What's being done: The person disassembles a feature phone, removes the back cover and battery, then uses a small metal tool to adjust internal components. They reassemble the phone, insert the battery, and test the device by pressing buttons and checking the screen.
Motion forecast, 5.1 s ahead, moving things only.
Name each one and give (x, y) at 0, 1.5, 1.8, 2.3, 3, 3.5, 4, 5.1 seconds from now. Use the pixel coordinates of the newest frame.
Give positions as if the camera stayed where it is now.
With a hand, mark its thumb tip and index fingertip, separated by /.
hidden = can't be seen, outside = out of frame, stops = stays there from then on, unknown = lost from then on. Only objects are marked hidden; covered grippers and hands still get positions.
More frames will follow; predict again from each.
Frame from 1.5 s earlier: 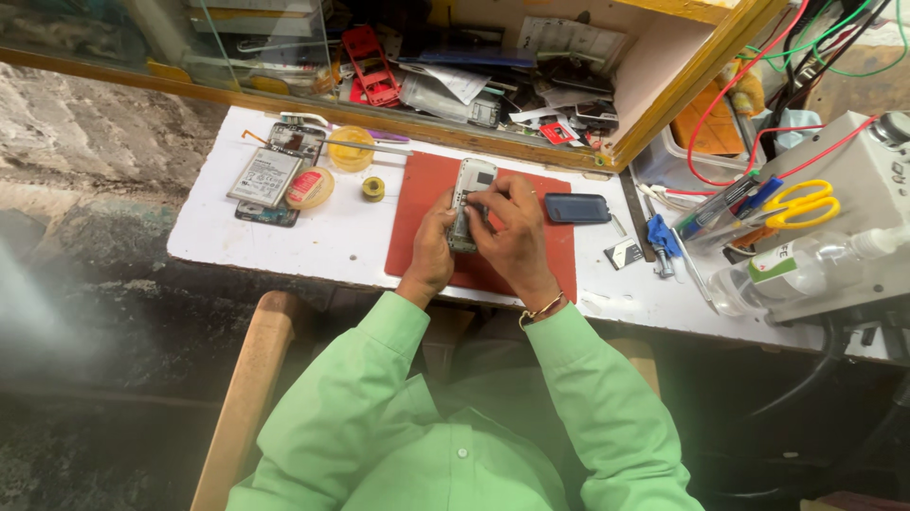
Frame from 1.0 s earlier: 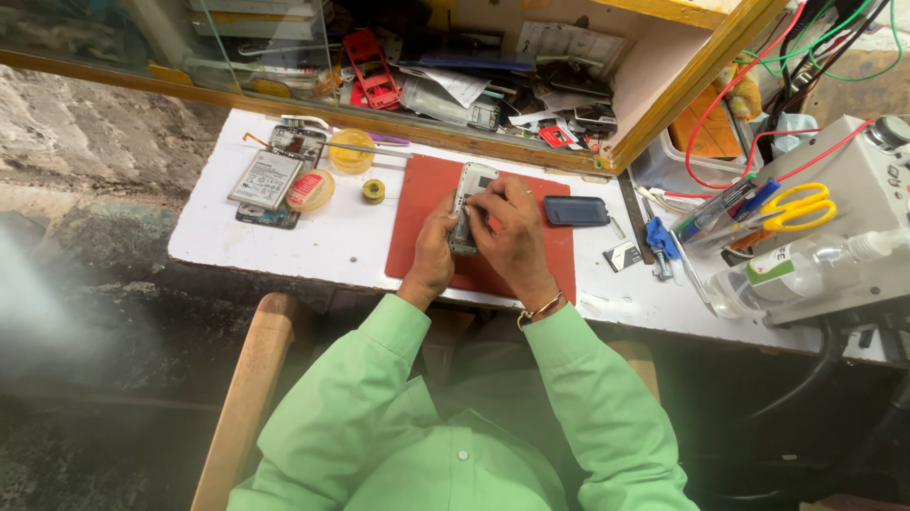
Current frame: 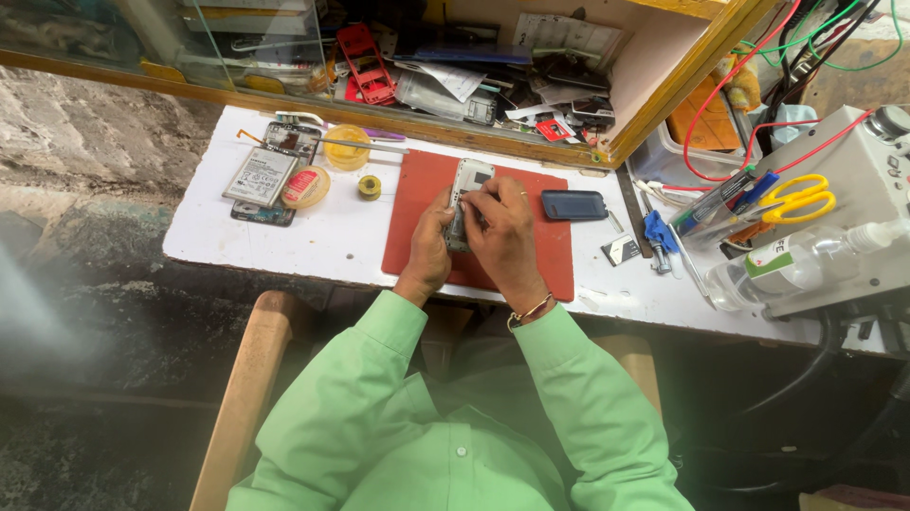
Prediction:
right hand: (465, 204)/(468, 198) (465, 204)/(468, 196) (466, 203)/(467, 194) (482, 203)/(486, 192) (477, 207)/(478, 197) (468, 208)/(471, 196) (466, 208)/(469, 198) (514, 215)/(522, 202)

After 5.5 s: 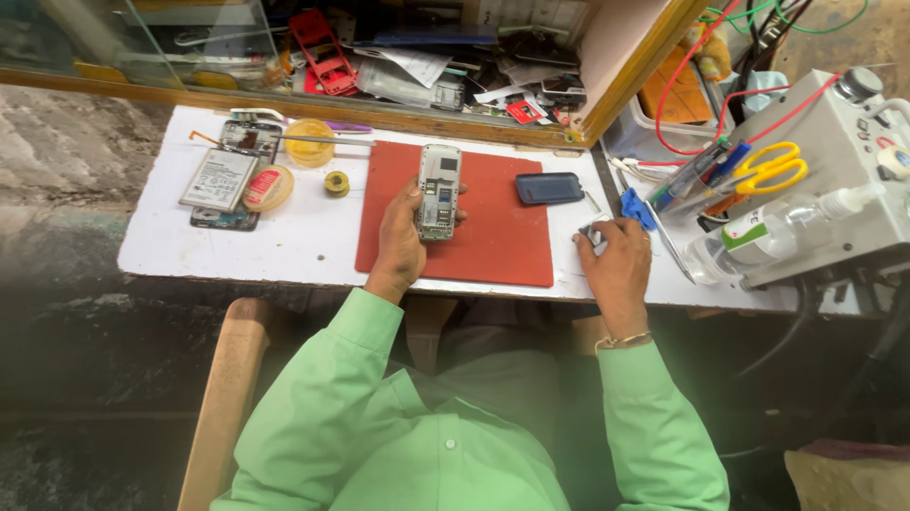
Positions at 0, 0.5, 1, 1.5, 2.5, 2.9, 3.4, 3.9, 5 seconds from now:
small black and white phone battery: (594, 238) (603, 241) (514, 235) hidden hidden hidden hidden hidden hidden
left hand: (414, 189)/(444, 172) (416, 185)/(446, 168) (437, 199)/(452, 181) (443, 202)/(455, 173) (438, 203)/(454, 183) (439, 205)/(456, 185) (439, 205)/(456, 187) (440, 204)/(459, 187) (432, 201)/(462, 177)
right hand: (579, 240)/(594, 230) (590, 248)/(604, 220) (504, 231)/(505, 205) (461, 199)/(452, 188) (458, 200)/(446, 191) (460, 200)/(448, 193) (460, 202)/(450, 193) (476, 198)/(466, 187) (459, 242)/(445, 201)

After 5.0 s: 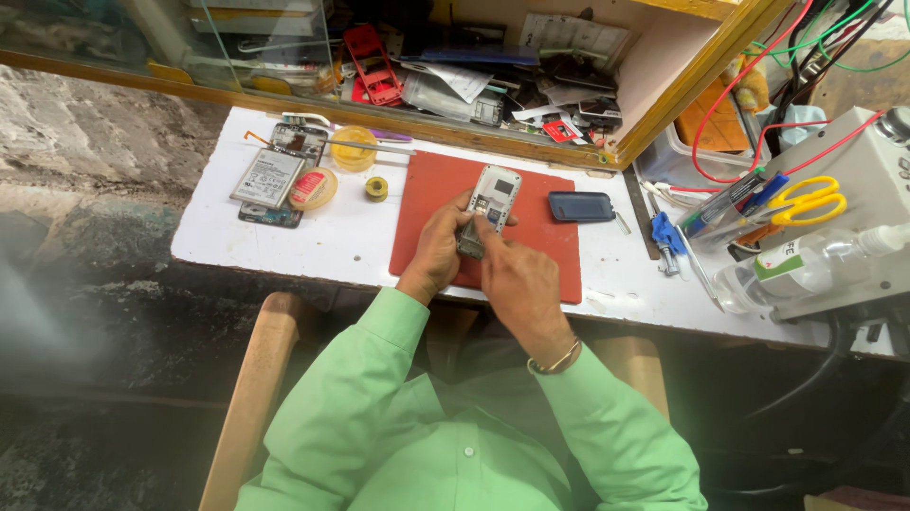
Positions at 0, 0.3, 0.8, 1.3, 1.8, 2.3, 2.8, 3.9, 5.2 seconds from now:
feature phone: (489, 209) (487, 209) (482, 204) (488, 192) (493, 186) (488, 199) (488, 205) (493, 210) (498, 211)
left hand: (465, 214)/(496, 193) (459, 209)/(492, 194) (454, 207)/(486, 193) (468, 196)/(478, 194) (466, 191)/(491, 181) (476, 209)/(484, 187) (480, 211)/(489, 190) (481, 216)/(495, 200) (484, 220)/(499, 199)
right hand: (489, 255)/(479, 215) (476, 258)/(478, 213) (468, 257)/(472, 212) (463, 246)/(464, 210) (462, 227)/(474, 199) (544, 222)/(532, 210) (495, 223)/(494, 208) (496, 213)/(491, 207) (498, 214)/(497, 208)

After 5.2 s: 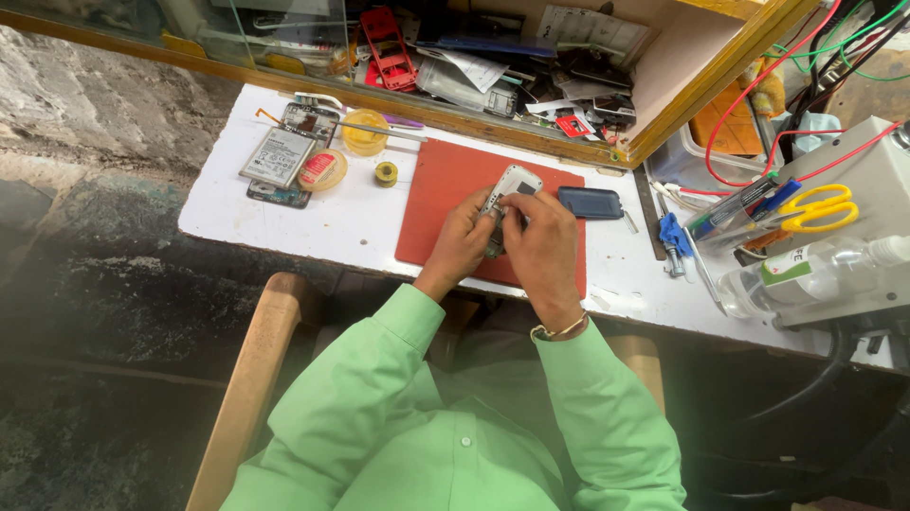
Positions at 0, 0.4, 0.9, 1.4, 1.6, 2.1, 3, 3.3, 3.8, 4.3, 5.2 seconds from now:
feature phone: (506, 203) (505, 205) (503, 206) (502, 206) (502, 205) (502, 207) (489, 190) (489, 192) (495, 198) (489, 196) (487, 191)
small black and white phone battery: hidden hidden hidden hidden hidden (554, 270) (554, 217) (527, 219) (497, 212) hidden hidden
left hand: (492, 211)/(508, 191) (489, 215)/(509, 195) (486, 218)/(507, 192) (486, 216)/(507, 191) (484, 215)/(504, 191) (487, 209)/(504, 185) (465, 182)/(489, 171) (471, 185)/(490, 171) (477, 190)/(497, 179) (481, 190)/(494, 183) (494, 179)/(480, 165)
right hand: (507, 206)/(506, 199) (505, 214)/(507, 201) (504, 210)/(505, 202) (501, 210)/(503, 203) (501, 208)/(503, 202) (551, 250)/(544, 227) (562, 227)/(579, 214) (524, 226)/(551, 206) (499, 218)/(500, 193) (495, 229)/(492, 192) (504, 210)/(497, 188)

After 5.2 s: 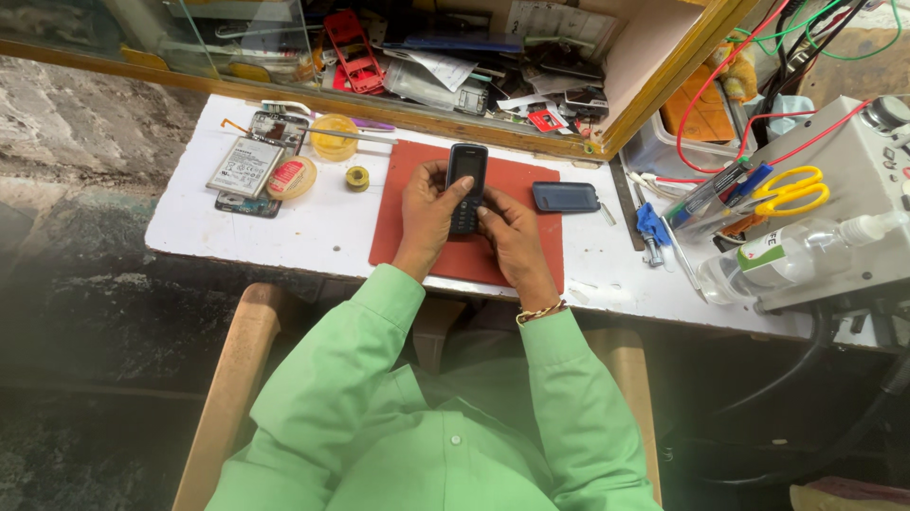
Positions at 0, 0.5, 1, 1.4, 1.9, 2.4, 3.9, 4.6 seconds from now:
feature phone: (464, 190) (472, 191) (487, 185) stops
left hand: (469, 178)/(455, 164) (477, 185)/(466, 167) (463, 175)/(475, 171) stops
right hand: (481, 208)/(473, 187) (482, 209)/(481, 187) (493, 205)/(491, 183) stops

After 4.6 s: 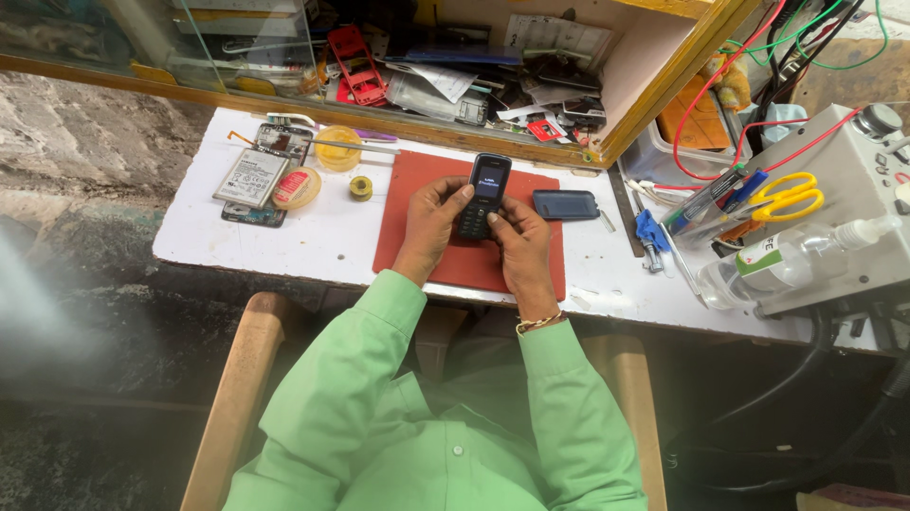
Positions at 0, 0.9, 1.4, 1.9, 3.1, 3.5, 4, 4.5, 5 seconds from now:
feature phone: (482, 196) (452, 190) (457, 194) (457, 198) (456, 197) (473, 188) (480, 187) stops
dark blue phone back cover: (564, 206) (550, 206) (547, 190) (458, 185) (457, 196) hidden hidden hidden hidden
left hand: (469, 187)/(475, 183) (440, 175)/(471, 176) (455, 177)/(471, 164) (464, 179)/(475, 173) (427, 163)/(442, 148) (463, 176)/(446, 136) (473, 186)/(464, 156) (477, 186)/(471, 158) (468, 182)/(474, 162)
right hand: (492, 215)/(489, 194) (557, 223)/(549, 190) (547, 200)/(563, 170) (468, 209)/(479, 188) (477, 205)/(468, 193) (478, 201)/(466, 190) (492, 203)/(479, 185) stops

